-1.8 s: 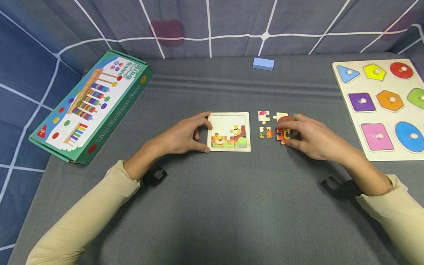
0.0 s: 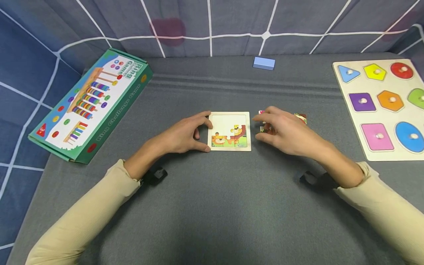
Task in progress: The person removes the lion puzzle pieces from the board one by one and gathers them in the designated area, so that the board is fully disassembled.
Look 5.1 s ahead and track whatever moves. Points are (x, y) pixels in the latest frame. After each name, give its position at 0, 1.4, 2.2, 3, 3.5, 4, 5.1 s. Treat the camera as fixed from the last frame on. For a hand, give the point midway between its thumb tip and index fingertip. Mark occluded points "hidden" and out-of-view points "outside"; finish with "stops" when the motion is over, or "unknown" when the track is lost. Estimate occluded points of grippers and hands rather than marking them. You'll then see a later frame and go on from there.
yellow and red puzzle piece: (239, 132) (239, 131) (240, 128) (249, 130) (264, 133) (287, 136) (301, 136)
right hand: (254, 129) (235, 133) (240, 128) (251, 130) (265, 133) (286, 136) (301, 135)

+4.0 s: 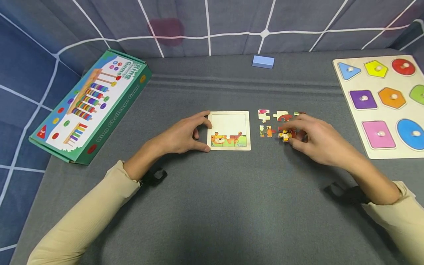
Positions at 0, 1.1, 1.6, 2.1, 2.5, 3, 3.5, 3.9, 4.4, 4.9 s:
yellow and red puzzle piece: (287, 135) (301, 135) stops
orange lion cub corner puzzle piece: (217, 140) (217, 140) (217, 140) (217, 140) (217, 140) (217, 139) (217, 140) (217, 142) (222, 139) (236, 136)
right hand: (286, 135) (301, 134) (296, 136) (246, 146) (217, 143) (216, 142) (215, 143) (214, 145) (218, 138) (232, 138)

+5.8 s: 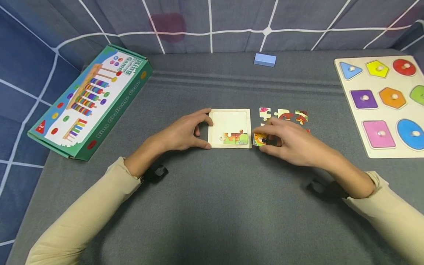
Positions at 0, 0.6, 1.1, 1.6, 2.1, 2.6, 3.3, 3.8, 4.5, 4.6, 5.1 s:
orange lion cub corner puzzle piece: (260, 139) (270, 146) stops
right hand: (256, 142) (267, 146) (266, 147) (266, 146) (267, 146) (247, 148) (225, 143) (225, 142) (224, 143) (225, 143) (228, 142)

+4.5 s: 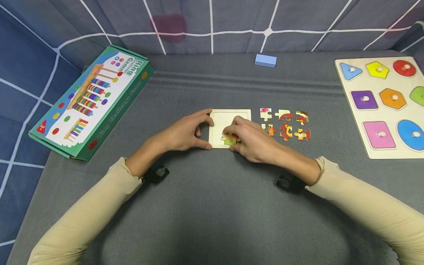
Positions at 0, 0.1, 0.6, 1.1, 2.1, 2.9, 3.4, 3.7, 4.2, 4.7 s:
green and orange edge puzzle piece: (231, 140) (230, 140) (234, 139) (245, 139) (281, 144) (291, 150) (287, 149) (287, 150) (287, 150) hidden
right hand: (225, 143) (225, 143) (229, 142) (240, 142) (278, 147) (288, 152) (285, 151) (286, 151) (285, 150) (264, 144)

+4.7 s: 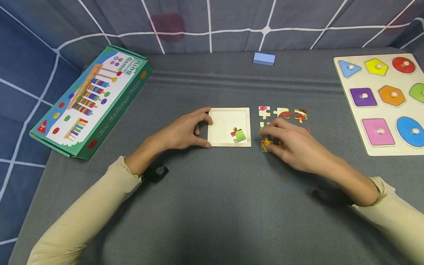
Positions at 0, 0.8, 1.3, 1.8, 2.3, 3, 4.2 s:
green corner puzzle piece with red tabs: (239, 135) (238, 135) (239, 135) (239, 134) (241, 137) (242, 138) (254, 134)
right hand: (263, 142) (233, 137) (234, 138) (235, 139) (235, 140) (236, 140) (249, 136)

